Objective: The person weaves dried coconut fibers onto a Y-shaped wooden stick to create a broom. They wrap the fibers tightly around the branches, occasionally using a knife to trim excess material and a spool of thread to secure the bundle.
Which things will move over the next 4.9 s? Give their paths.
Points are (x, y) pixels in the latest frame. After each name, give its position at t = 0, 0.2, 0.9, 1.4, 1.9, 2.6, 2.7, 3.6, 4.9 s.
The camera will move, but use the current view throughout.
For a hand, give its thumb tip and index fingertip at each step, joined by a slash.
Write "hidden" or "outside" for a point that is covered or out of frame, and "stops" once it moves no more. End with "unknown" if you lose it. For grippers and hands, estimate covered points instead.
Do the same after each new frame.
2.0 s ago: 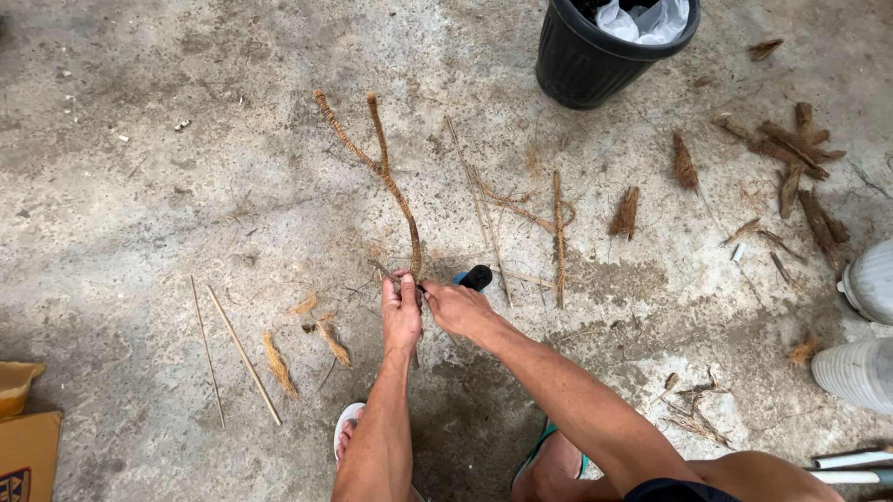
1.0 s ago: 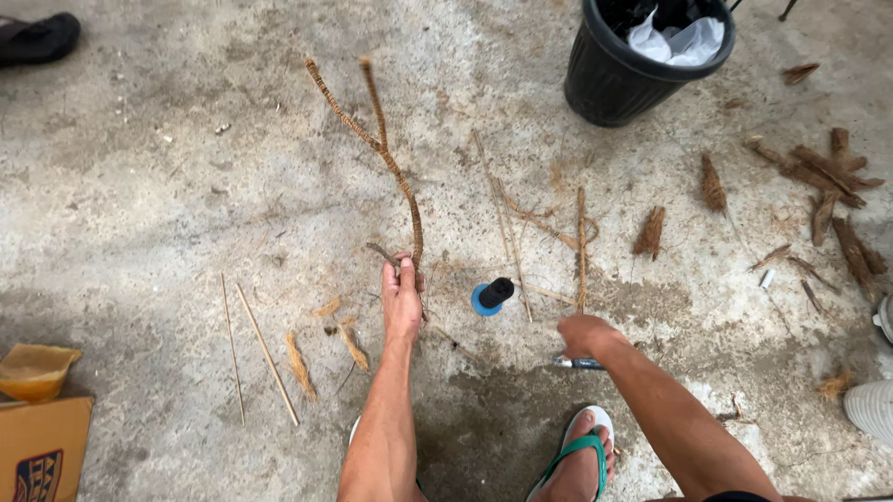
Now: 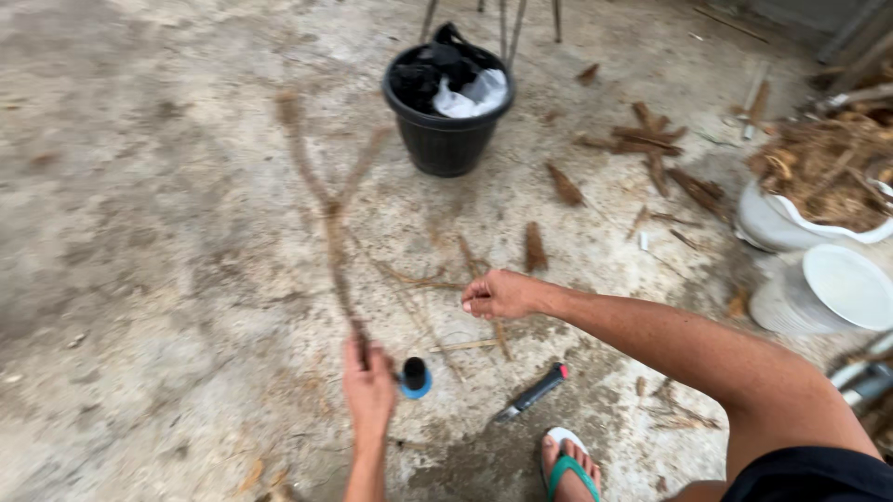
Y-shaped fiber-wrapped branch: (336, 258) (229, 318) (153, 429) (219, 411) stops
flat brown coconut husk piece: (534, 247) (534, 247) (522, 248) (569, 215) (590, 197) (651, 184) (636, 195) (489, 285) (651, 214)
left hand: (377, 345)/(373, 336) (306, 372)/(284, 361) (295, 398)/(267, 396) (294, 387)/(262, 383) (531, 252)/(528, 197) (490, 263)/(485, 205) (509, 258)/(489, 201) (480, 303)/(471, 295) (527, 297)/(522, 298)
right hand: (470, 309)/(469, 305) (525, 310)/(524, 306) (520, 244)/(534, 235) (560, 223)/(564, 220) (596, 204)/(598, 195) (654, 183)/(655, 182) (637, 195)/(636, 191) (489, 291)/(480, 282) (649, 207)/(646, 205)

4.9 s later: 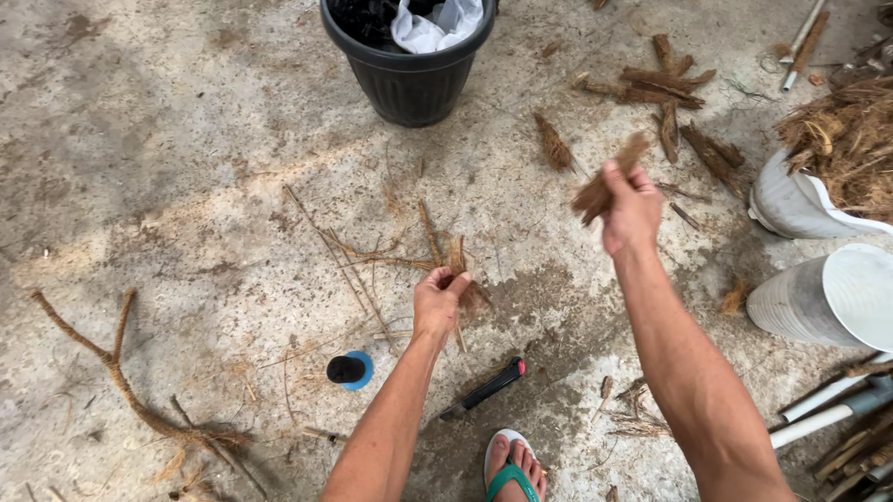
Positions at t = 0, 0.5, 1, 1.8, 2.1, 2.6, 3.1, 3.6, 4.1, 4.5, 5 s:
flat brown coconut husk piece: (610, 180) (451, 262) (387, 292) (377, 291) (369, 294) (370, 301) (367, 302) (355, 293) (346, 257) (354, 247) (343, 264)
thin tuft of coconut husk fiber: (459, 268) (492, 296) stops
left hand: (468, 274)/(465, 273) (440, 262)/(443, 246) (374, 280)/(372, 276) (367, 295)/(366, 291) (365, 299)/(360, 298) (364, 302)/(362, 308) (361, 304)/(360, 301) (360, 302)/(360, 304) (181, 337)/(169, 333) (160, 457)/(162, 458) (174, 417)/(163, 440)
right hand: (611, 168)/(608, 165) (455, 271)/(453, 261) (392, 281)/(386, 272) (379, 295)/(388, 294) (381, 288)/(377, 286) (375, 291)/(377, 286) (375, 302)/(376, 298) (372, 308)/(370, 305) (360, 285)/(358, 276) (363, 269)/(361, 253) (358, 284)/(353, 272)

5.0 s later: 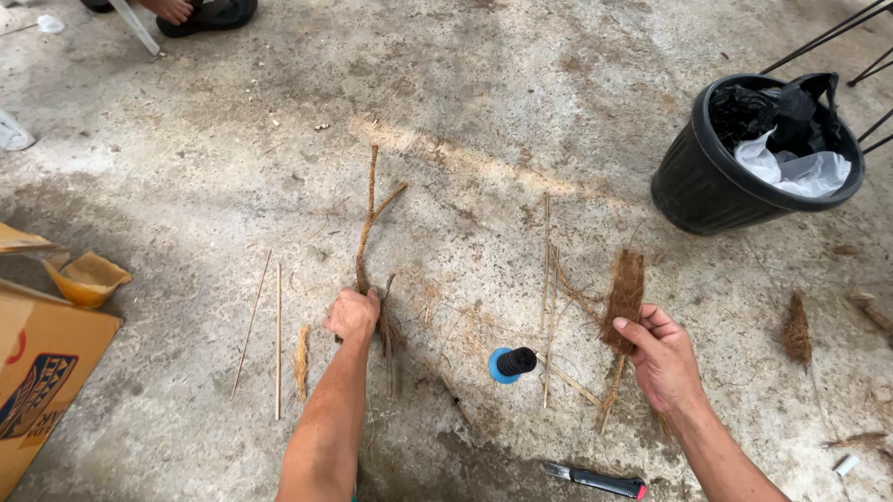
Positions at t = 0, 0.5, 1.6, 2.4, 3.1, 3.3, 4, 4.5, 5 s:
Y-shaped fiber-wrapped branch: (360, 258) (353, 208) (470, 136) (470, 145) (487, 154) (496, 158) (515, 184) (507, 189) (512, 197)
flat brown coconut husk piece: (625, 300) (629, 300) (604, 252) (629, 278) (616, 269) (611, 271) (580, 280) stops
left hand: (374, 291)/(354, 299) (368, 255)/(358, 261) (500, 249)/(499, 203) (500, 280)/(489, 264) (520, 302)/(514, 254) (520, 301)/(512, 253) (528, 300)/(522, 283) stops
right hand: (624, 324)/(627, 311) (617, 324)/(612, 310) (547, 245)/(549, 242) (611, 288)/(607, 269) (601, 277)/(623, 257) (596, 276)/(615, 254) (574, 288)/(601, 236) (584, 286)/(599, 240) (590, 286)/(597, 247)

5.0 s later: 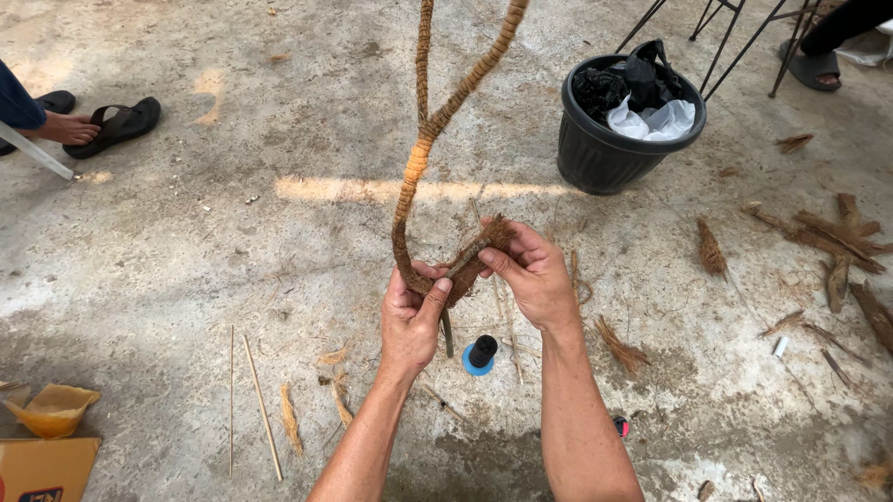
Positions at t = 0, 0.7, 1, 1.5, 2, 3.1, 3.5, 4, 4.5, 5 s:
Y-shaped fiber-wrapped branch: (405, 204) (388, 193) (404, 192) (431, 188) (442, 194) (442, 195) (456, 201) (437, 191) stops
flat brown coconut husk piece: (476, 257) (519, 240) (550, 209) (494, 245) (484, 260) (496, 248) (488, 255) (478, 236) stops
left hand: (446, 283)/(438, 273) (439, 282)/(430, 263) (445, 285)/(437, 256) (432, 293)/(427, 248) (393, 266)/(428, 246) (429, 269)/(444, 265) (453, 279)/(454, 274) stops
right hand: (485, 254)/(484, 223) (524, 231)/(526, 214) (561, 219)/(576, 202) (514, 251)/(507, 243) (520, 257)/(513, 254) (518, 249)/(514, 232) (506, 245)/(505, 210) (463, 283)/(457, 263) stops

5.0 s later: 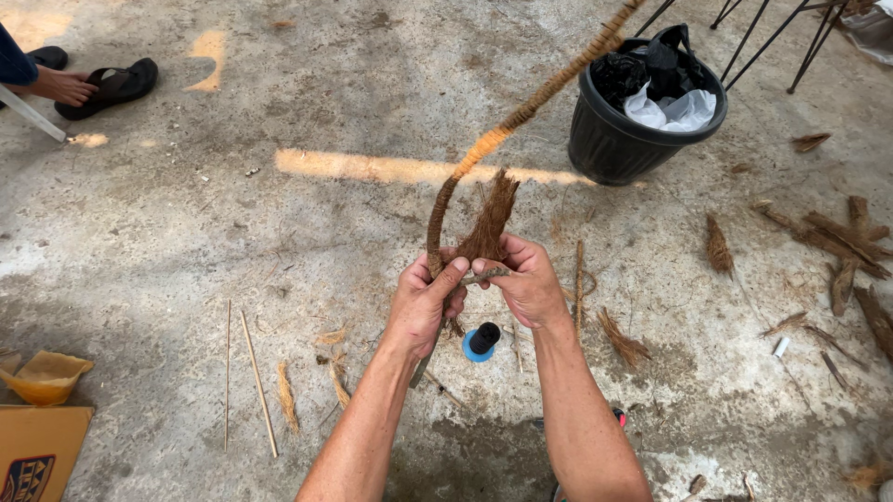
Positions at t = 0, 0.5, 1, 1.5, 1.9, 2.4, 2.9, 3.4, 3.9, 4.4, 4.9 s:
Y-shaped fiber-wrapped branch: (458, 173) (474, 173) (515, 196) (514, 193) (505, 193) (497, 189) (504, 181) (492, 171) (455, 168) (430, 158) (439, 160)
flat brown coconut husk piece: (488, 223) (498, 240) (493, 265) (492, 269) (487, 283) (486, 277) (499, 271) (507, 263) (489, 239) (474, 230) (484, 228)
left hand: (462, 263)/(462, 256) (427, 242)/(466, 227) (439, 252)/(481, 258) (452, 277)/(467, 255) (447, 272)/(482, 250) (445, 270)/(476, 246) (458, 275)/(464, 238) (464, 288)/(464, 231) (454, 270)/(454, 244) (445, 262)/(437, 235) (456, 261)/(415, 226)
right hand: (478, 265)/(474, 244) (481, 274)/(480, 253) (477, 292)/(468, 283) (479, 301)/(464, 289) (482, 305)/(473, 286) (475, 309)/(469, 293) (478, 298)/(476, 289) (481, 292)/(474, 275) (474, 278)/(473, 265) (455, 274)/(458, 254) (472, 260)/(472, 253)

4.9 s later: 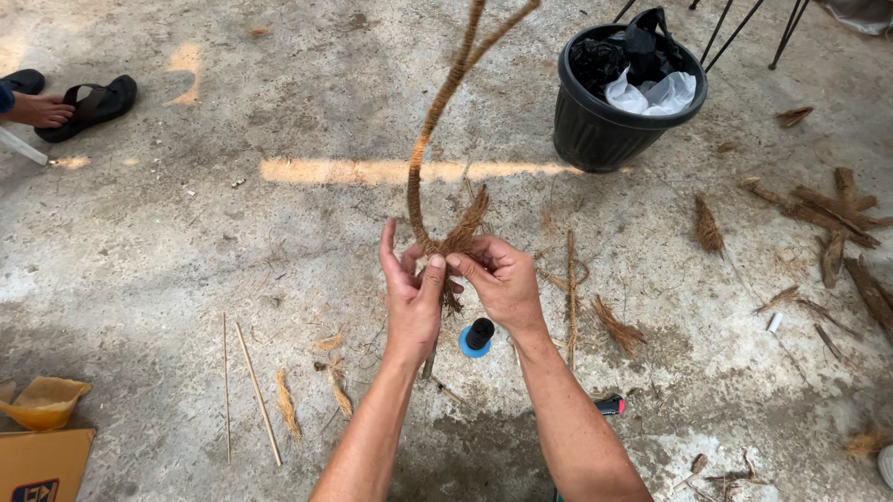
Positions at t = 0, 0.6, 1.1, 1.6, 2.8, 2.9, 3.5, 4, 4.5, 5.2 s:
Y-shaped fiber-wrapped branch: (416, 160) (424, 166) (438, 171) (452, 168) (463, 176) (461, 176) (466, 173) (461, 173) (445, 172) (428, 166)
flat brown coconut husk piece: (465, 226) (450, 231) (452, 233) (458, 235) (479, 246) (480, 244) (481, 237) (473, 249) (465, 246) (460, 247)
left hand: (440, 260)/(397, 227) (441, 260)/(440, 236) (441, 261)/(448, 240) (444, 269)/(450, 242) (465, 272)/(469, 246) (466, 271)/(468, 246) (468, 274)/(464, 235) (465, 268)/(460, 235) (458, 265)/(457, 243) (454, 263)/(455, 243)
right hand: (454, 259)/(454, 252) (448, 267)/(449, 266) (447, 269)/(472, 208) (444, 267)/(456, 234) (479, 267)/(477, 242) (479, 262)/(479, 239) (474, 255)/(479, 226) (466, 258)/(479, 249) (466, 254)/(470, 242) (466, 263)/(471, 243)

